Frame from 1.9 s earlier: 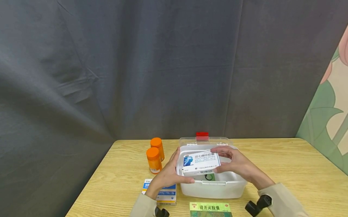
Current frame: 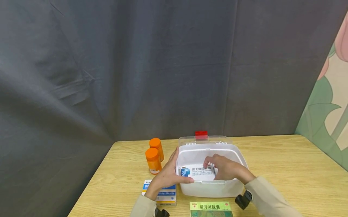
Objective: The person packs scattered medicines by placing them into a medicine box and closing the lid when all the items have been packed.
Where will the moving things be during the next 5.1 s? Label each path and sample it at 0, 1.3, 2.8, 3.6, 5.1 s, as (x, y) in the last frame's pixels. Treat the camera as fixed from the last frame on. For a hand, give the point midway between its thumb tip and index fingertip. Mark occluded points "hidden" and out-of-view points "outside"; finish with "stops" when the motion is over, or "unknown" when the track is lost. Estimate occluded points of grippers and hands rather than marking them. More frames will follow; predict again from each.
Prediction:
right hand: (213, 175) (211, 177) (213, 153) (222, 153) (235, 172)

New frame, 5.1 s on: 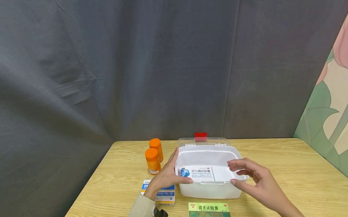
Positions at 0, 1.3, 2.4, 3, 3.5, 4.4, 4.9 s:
right hand: (234, 173) (233, 184) (234, 196) (234, 201) (233, 208) (229, 210) (227, 212)

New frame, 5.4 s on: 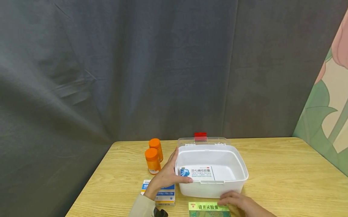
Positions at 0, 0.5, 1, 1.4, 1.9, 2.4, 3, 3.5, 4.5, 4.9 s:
green medicine carton: (209, 211) (209, 211) (210, 211) (210, 211) (210, 211) (211, 211) (210, 210) (210, 210) (211, 207) (211, 203)
right hand: (227, 212) (227, 214) (226, 215) (225, 214) (227, 213) (227, 212) (228, 210) (229, 209) (230, 205) (232, 202)

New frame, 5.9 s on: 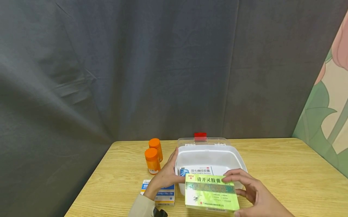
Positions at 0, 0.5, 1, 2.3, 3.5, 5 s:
green medicine carton: (212, 192) (211, 183) (212, 178) (210, 161) (203, 158) (197, 167)
right hand: (233, 194) (232, 187) (233, 183) (230, 166) (220, 159) (211, 167)

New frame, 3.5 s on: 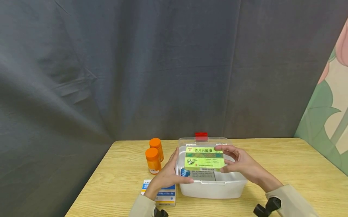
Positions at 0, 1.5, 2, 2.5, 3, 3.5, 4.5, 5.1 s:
green medicine carton: (204, 159) (198, 168) stops
right hand: (222, 160) (212, 167) (212, 171) (212, 171) (217, 151) (240, 151) (239, 163) (239, 163)

